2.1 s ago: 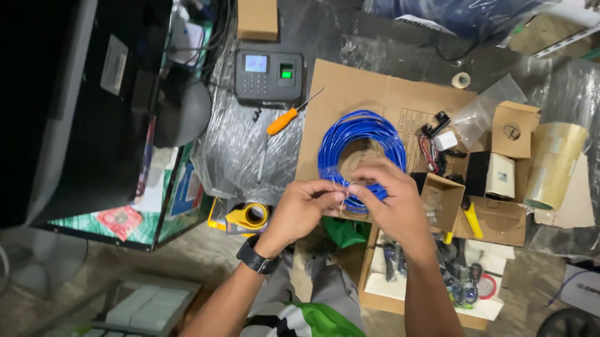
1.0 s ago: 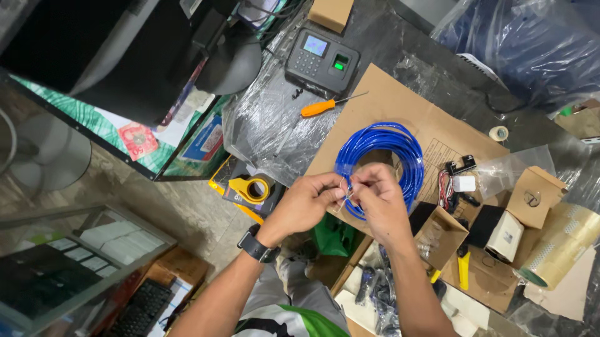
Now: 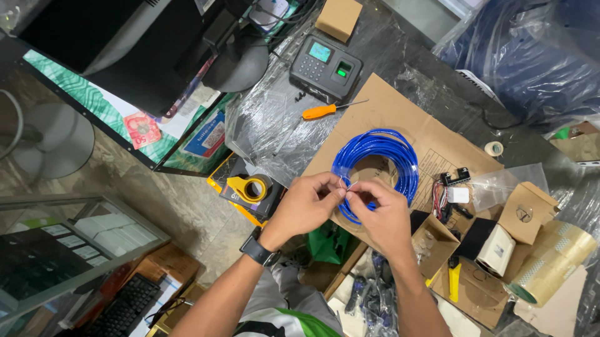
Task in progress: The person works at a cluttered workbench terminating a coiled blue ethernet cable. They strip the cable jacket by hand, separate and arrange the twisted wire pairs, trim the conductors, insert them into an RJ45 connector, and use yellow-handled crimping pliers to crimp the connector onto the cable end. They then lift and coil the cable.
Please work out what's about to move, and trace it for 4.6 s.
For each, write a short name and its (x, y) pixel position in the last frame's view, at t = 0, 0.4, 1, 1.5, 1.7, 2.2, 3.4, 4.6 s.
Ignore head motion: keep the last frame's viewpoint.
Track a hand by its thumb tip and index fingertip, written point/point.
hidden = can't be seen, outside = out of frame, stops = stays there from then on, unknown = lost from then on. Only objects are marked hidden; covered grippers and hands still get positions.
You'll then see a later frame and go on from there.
coiled blue ethernet cable: (375, 174) (375, 175) (373, 174) (369, 173) (367, 174) (371, 176) (373, 187) (375, 177)
left hand: (344, 192)/(343, 193) (346, 197)/(345, 192) (340, 186)/(344, 188) (332, 183)/(336, 188) (332, 191)/(335, 197) (338, 200)/(339, 197) (346, 150)/(346, 146) (349, 154)/(353, 155)
right hand: (350, 197)/(354, 191) (352, 195)/(352, 193) (352, 200)/(355, 195) (343, 212)/(345, 206) (368, 186)/(357, 177) (351, 189)/(346, 176) (327, 201)/(342, 192) (395, 122)/(392, 128)

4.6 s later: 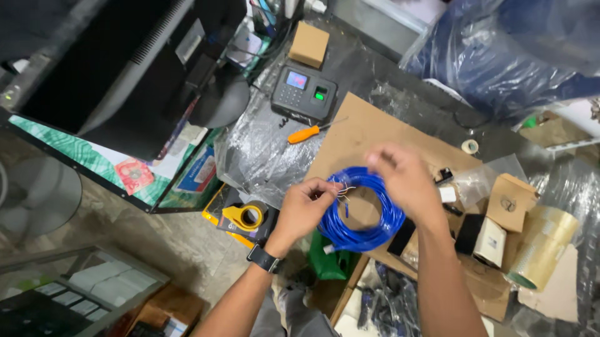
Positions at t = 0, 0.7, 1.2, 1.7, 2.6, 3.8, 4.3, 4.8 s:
coiled blue ethernet cable: (361, 210) (351, 209) (347, 210) (348, 212) (353, 204) stops
left hand: (334, 191)/(338, 191) (326, 190)/(328, 192) (322, 185)/(324, 186) (327, 194)/(325, 195) (331, 178)/(333, 181) (333, 192)/(336, 195) (329, 178)/(334, 179) (331, 183)/(332, 184)
right hand: (371, 159)/(370, 164) (339, 180)/(341, 180) (333, 195)/(333, 192) (332, 186)/(332, 184) (324, 201)/(323, 195) (375, 151)/(371, 149) (345, 195)/(348, 190) (341, 176)/(344, 173)

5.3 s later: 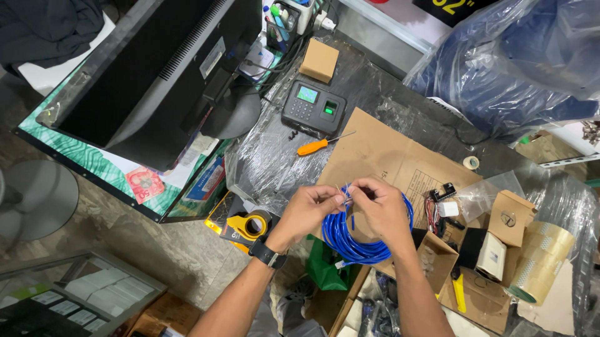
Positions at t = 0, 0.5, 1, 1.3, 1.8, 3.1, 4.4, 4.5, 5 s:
left hand: (342, 198)/(345, 200) (338, 196)/(341, 195) (346, 195)/(348, 197) (350, 199)/(350, 202) (348, 193)/(350, 194) (353, 196)/(350, 193) (359, 191)/(360, 188) (360, 192)/(360, 186) (354, 184)/(353, 185)
right hand: (352, 189)/(352, 187) (349, 197)/(349, 194) (357, 197)/(357, 194) (357, 190)/(355, 190) (362, 200)/(361, 190) (361, 189)/(360, 185) (369, 192)/(364, 195) (372, 190)/(366, 192) (355, 186)/(355, 180)

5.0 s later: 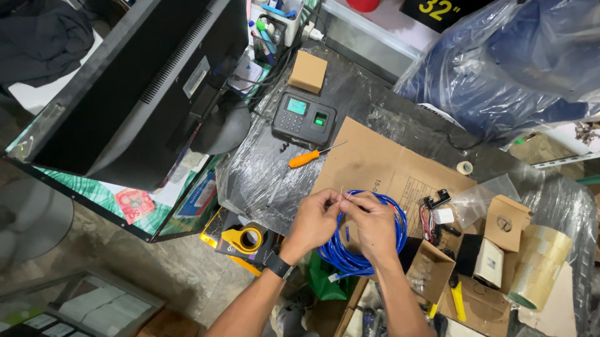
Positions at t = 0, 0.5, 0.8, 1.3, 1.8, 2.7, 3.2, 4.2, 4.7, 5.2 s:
left hand: (342, 202)/(341, 202) (347, 204)/(348, 205) (345, 209)/(344, 211) (345, 211)/(341, 212) (347, 213)/(343, 213) (349, 211)/(347, 211) (351, 213)/(348, 214) (349, 212)/(348, 215) (353, 207)/(352, 210) (358, 200)/(359, 202)
right hand: (343, 204)/(343, 197) (357, 190)/(354, 197) (352, 195)/(353, 183) (348, 200)/(349, 194) (351, 199)/(352, 191) (355, 206)/(354, 200) (361, 201)/(362, 180) (356, 214)/(351, 197) (359, 203)/(362, 203) (367, 191)/(362, 196)

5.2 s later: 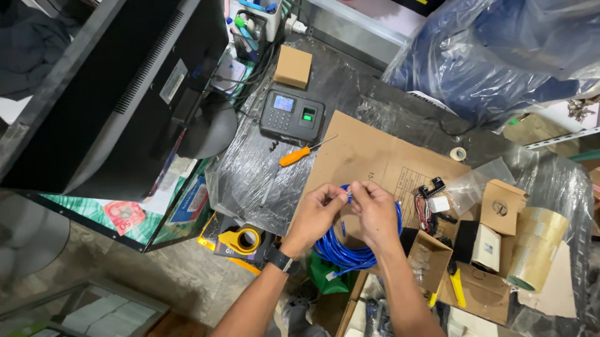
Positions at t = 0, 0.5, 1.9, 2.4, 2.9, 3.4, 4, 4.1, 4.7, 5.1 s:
left hand: (346, 195)/(347, 196) (348, 200)/(345, 204) (345, 195)/(338, 199) (342, 200)/(342, 202) (340, 203)/(339, 207) (338, 203)/(337, 208) (340, 202)/(340, 207) stops
right hand: (355, 185)/(351, 190) (356, 186)/(351, 193) (350, 187)/(353, 192) (350, 191)/(349, 200) (345, 194)/(344, 202) (351, 207)/(346, 200) (352, 202)/(348, 194) (352, 201)/(349, 190) (351, 197)/(355, 189) (353, 197)/(354, 195)

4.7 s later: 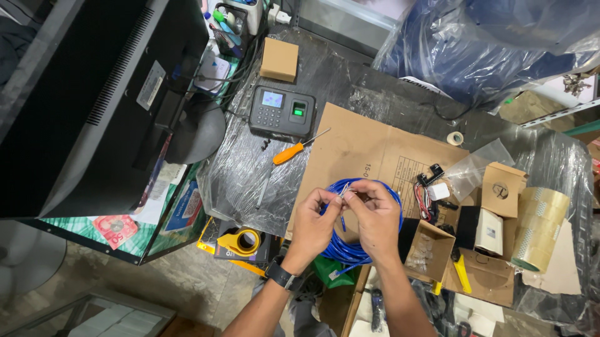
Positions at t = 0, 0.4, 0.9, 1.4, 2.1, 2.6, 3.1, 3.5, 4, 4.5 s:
coiled blue ethernet cable: (359, 221) (360, 221) (359, 224) (359, 224) (380, 226) (411, 242) (444, 255) (439, 261) (423, 258) (405, 247)
yellow-handled crimping pliers: (452, 260) (452, 260) (452, 260) (452, 260) (452, 260) (452, 260) (468, 269) (480, 275) (410, 251) (401, 222)
left hand: (340, 197)/(340, 203) (340, 198)/(340, 202) (340, 199)/(341, 204) (343, 203)/(342, 208) (367, 210)/(365, 214) (430, 238)/(422, 238) (469, 255)/(460, 258) (458, 256)/(453, 256) (414, 247)/(414, 249) (409, 246)/(402, 244)
right hand: (350, 193)/(353, 185) (352, 194)/(353, 190) (355, 197)/(353, 185) (345, 199)/(344, 199) (473, 212)/(475, 204) (474, 283)/(505, 267) (490, 289)/(512, 279) (495, 309)/(532, 301) (444, 286)/(427, 270) (421, 269)/(415, 235)

